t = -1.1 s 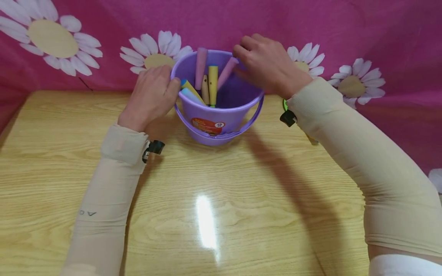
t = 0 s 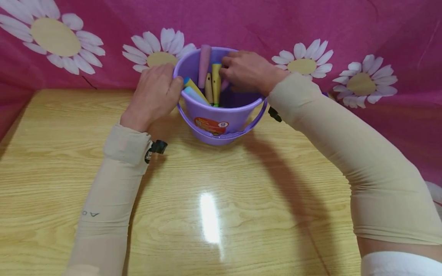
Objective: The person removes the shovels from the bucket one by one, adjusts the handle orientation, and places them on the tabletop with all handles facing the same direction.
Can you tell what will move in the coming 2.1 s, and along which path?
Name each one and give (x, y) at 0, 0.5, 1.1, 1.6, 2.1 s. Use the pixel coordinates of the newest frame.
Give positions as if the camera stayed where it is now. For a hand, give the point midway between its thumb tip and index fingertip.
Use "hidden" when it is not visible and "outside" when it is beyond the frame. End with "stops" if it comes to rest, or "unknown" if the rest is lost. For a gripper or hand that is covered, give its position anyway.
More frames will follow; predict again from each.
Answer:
purple shovel with pink handle: (225, 84) (225, 88) (225, 89) (231, 89) (241, 77)
right hand: (232, 82) (227, 90) (227, 87) (240, 74) (258, 61)

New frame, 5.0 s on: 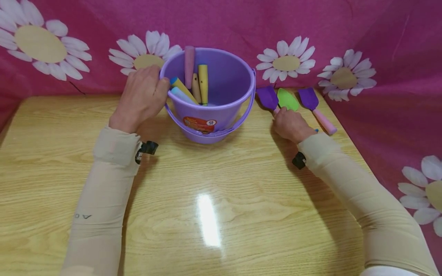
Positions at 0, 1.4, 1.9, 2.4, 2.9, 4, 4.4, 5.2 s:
purple shovel with pink handle: (273, 107) (273, 112) (273, 112) (268, 125) stops
green trowel with yellow handle: (204, 85) (204, 85) (204, 85) (204, 85) (204, 85) (204, 85) (202, 94) (210, 97)
right hand: (280, 117) (279, 123) (277, 126) (285, 101) (271, 71) (206, 78) (201, 81) (210, 87)

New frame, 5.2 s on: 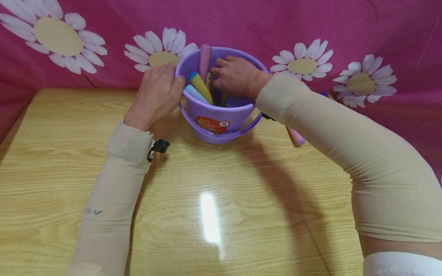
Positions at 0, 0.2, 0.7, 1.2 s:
green trowel with yellow handle: (224, 97) (226, 99) (230, 99) (230, 91)
right hand: (224, 88) (227, 88) (236, 92) (241, 78)

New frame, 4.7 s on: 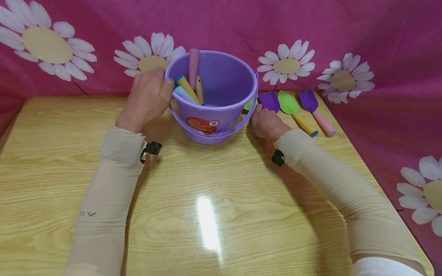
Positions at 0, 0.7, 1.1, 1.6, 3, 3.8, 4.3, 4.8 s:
green trowel with yellow handle: (251, 107) (252, 109) (252, 109) (254, 118) stops
left hand: (174, 84) (174, 84) (174, 85) (173, 84) (172, 85) (170, 85) (170, 73) (200, 78)
right hand: (258, 118) (254, 123) (255, 127) (268, 95) (255, 86) stops

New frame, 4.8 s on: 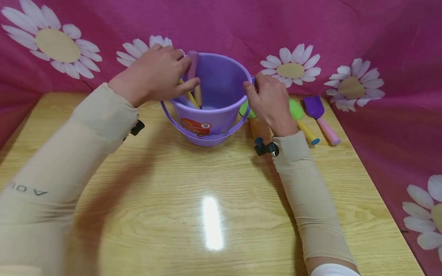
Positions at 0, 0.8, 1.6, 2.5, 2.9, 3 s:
light blue shovel: (183, 100) hidden hidden (204, 105) (212, 104) hidden
left hand: (195, 80) (199, 106) unknown

